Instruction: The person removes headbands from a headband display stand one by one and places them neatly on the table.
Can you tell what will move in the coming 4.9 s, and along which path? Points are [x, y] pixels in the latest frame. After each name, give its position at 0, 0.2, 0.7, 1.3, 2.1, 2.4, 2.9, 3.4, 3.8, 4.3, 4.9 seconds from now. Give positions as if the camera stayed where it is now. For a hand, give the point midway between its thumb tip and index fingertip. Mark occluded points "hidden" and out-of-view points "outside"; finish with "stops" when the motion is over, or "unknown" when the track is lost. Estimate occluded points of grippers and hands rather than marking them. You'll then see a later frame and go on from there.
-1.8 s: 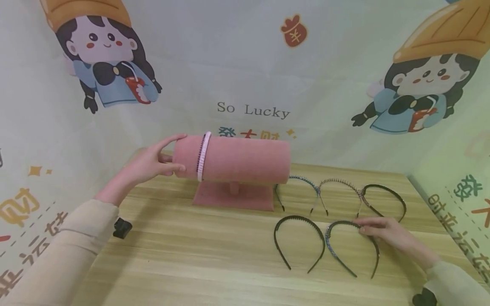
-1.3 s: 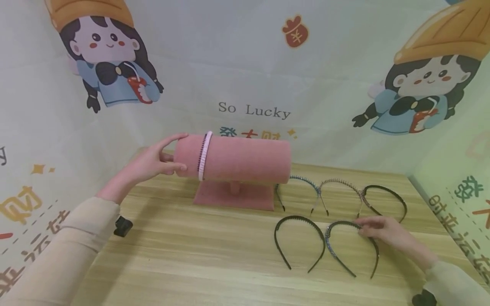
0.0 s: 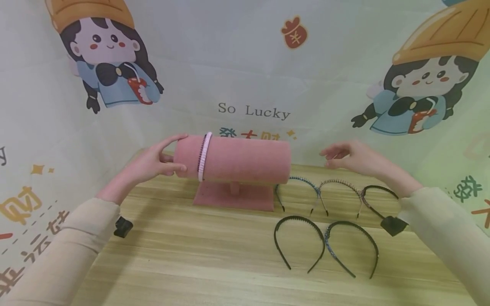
pale pink toothed headband: [204, 156] [204, 156] [204, 156] [204, 156] [204, 156] [204, 156] [203, 158] [208, 158] [211, 157] [215, 153] [220, 153]
right hand: [311, 159] [301, 150] [274, 141] [243, 139] [214, 138] [205, 143] [204, 148] [205, 148] [204, 151] [208, 143] [213, 144]

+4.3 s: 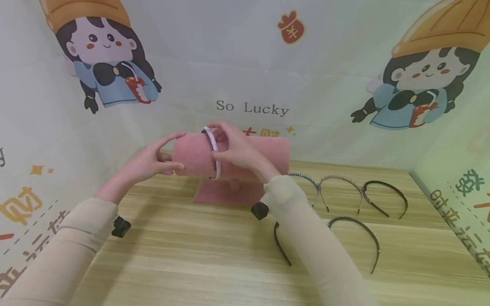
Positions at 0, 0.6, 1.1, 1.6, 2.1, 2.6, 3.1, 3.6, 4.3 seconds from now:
pale pink toothed headband: [214, 151] [218, 151] [228, 151] [236, 151] [243, 152] [250, 150] [257, 148] [265, 142] [269, 140]
right hand: [206, 141] [211, 141] [218, 145] [228, 147] [240, 151] [250, 148] [258, 141] [272, 132] [279, 129]

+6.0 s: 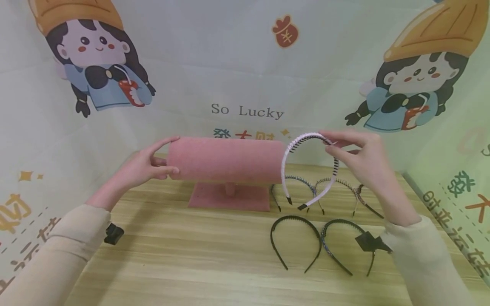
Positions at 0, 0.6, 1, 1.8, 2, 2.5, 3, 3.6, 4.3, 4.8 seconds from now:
pale pink toothed headband: [310, 167] [325, 174] [333, 178] [361, 193] [368, 197] [379, 203] [386, 208] [396, 217] [407, 228] [409, 239]
right hand: [311, 141] [321, 145] [329, 148] [352, 165] [356, 168] [369, 175] [375, 182] [381, 188] [389, 200] [390, 211]

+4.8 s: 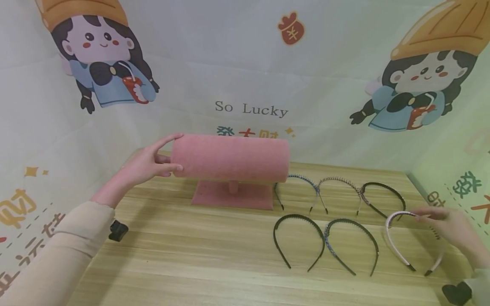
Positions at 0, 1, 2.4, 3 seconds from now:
pale pink toothed headband: [413, 240] [412, 250] stops
right hand: [394, 211] [391, 223] stops

